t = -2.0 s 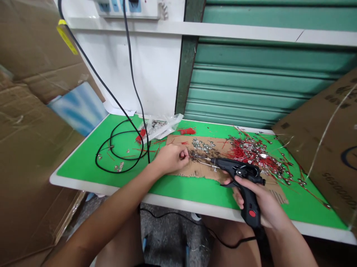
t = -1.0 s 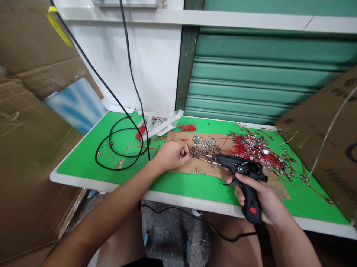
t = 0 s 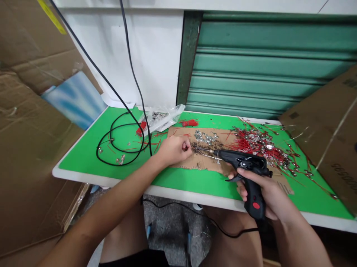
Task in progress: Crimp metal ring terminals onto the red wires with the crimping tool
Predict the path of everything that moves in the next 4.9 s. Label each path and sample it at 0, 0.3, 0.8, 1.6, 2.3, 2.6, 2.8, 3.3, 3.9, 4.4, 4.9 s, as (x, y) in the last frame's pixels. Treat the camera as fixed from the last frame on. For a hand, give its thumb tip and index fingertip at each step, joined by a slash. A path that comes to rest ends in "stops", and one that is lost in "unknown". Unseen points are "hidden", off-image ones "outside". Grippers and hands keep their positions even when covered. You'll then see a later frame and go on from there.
black soldering gun: (250, 173) (250, 172) (250, 172) (251, 172) (254, 173) (268, 176) (271, 178) (296, 178) (294, 180) (268, 176) (259, 174)
right hand: (234, 167)/(232, 177) (235, 168)/(233, 175) (235, 168)/(235, 176) (235, 168)/(228, 171) (241, 168)/(233, 166) (259, 168)/(246, 163) (264, 172)/(251, 166) (298, 172)/(282, 164) (294, 171)/(277, 165) (254, 169)/(243, 170) (243, 169)/(237, 175)

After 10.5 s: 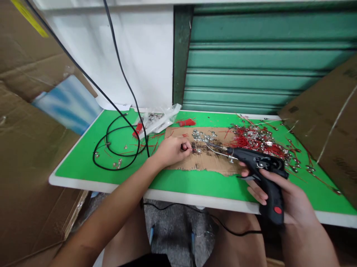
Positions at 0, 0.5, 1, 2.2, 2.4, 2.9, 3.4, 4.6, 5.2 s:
black soldering gun: (267, 175) (291, 176) (295, 176) (293, 177) (293, 176) (292, 175) (302, 176) (310, 178) (308, 178)
left hand: (188, 150)/(189, 151) (188, 150)/(191, 151) (189, 150)/(191, 151) (190, 150)/(191, 151) (191, 150)/(191, 151) (192, 150)/(193, 151) (194, 151)/(195, 152) (193, 134)/(194, 138) (199, 134)/(197, 134)
right hand: (259, 169)/(247, 164) (289, 171)/(273, 162) (296, 167)/(280, 160) (295, 168)/(276, 161) (294, 168)/(275, 161) (294, 168)/(275, 161) (313, 176)/(291, 161) (326, 181)/(299, 159) (323, 180)/(295, 159)

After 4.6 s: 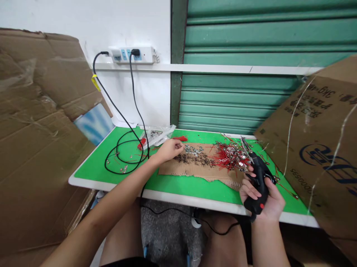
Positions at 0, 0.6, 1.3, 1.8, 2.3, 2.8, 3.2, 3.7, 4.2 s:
black soldering gun: (259, 179) (258, 179) (256, 178) (254, 179) (254, 179) (248, 176) (233, 174) (221, 173) (221, 173)
thin red wire: hidden hidden hidden hidden hidden (174, 148) (182, 159) stops
left hand: (183, 148)/(184, 150) (189, 148)/(188, 148) (184, 154)/(183, 154) (186, 157)/(187, 158) (172, 150)/(171, 152) (170, 147)/(171, 149) (179, 161)/(180, 161) (178, 161)/(177, 162) (179, 161)/(177, 163)
right hand: (265, 179)/(255, 167) (263, 179)/(252, 167) (261, 178)/(254, 168) (259, 178)/(251, 167) (258, 177)/(251, 166) (249, 176)/(241, 167) (227, 169)/(222, 168) (212, 171)/(212, 176) (211, 171)/(210, 178)

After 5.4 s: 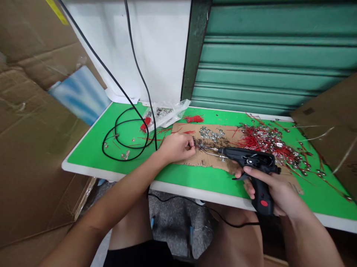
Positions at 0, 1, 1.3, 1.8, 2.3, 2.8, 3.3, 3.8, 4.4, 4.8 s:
black soldering gun: (257, 170) (257, 170) (257, 169) (294, 176) (305, 179) (323, 186) (335, 188) (324, 185) (320, 185) (312, 181)
thin red wire: (195, 146) (196, 146) (195, 146) (196, 148) (196, 148) (198, 148) (262, 140) hidden hidden hidden
left hand: (191, 148)/(191, 149) (192, 148)/(191, 149) (192, 148)/(192, 148) (193, 149)/(193, 150) (192, 150)/(192, 150) (196, 148)/(195, 149) (263, 139)/(254, 141) (205, 129)/(202, 131) (200, 130)/(198, 129) (195, 142)/(196, 145)
right hand: (241, 166)/(238, 175) (241, 165)/(234, 173) (242, 166)/(233, 172) (288, 174)/(272, 163) (309, 174)/(285, 163) (333, 182)/(308, 167) (351, 189)/(331, 171) (334, 182)/(312, 166) (331, 180)/(308, 166) (324, 179)/(306, 164)

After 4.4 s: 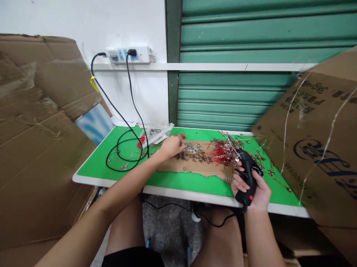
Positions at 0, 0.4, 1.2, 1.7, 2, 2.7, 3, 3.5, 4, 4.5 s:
black soldering gun: (248, 174) (245, 173) (245, 174) (244, 174) (243, 173) (239, 171) (222, 170) (217, 172) stops
left hand: (181, 144)/(181, 144) (177, 153)/(178, 156) (183, 153)/(187, 150) (169, 148)/(169, 150) (172, 146)/(172, 147) (174, 157)/(175, 159) stops
right hand: (250, 170)/(243, 163) (248, 170)/(243, 163) (248, 170)/(239, 163) (247, 169)/(241, 162) (245, 169)/(241, 162) (240, 167)/(232, 162) (215, 167)/(212, 166) (208, 168)/(207, 176) stops

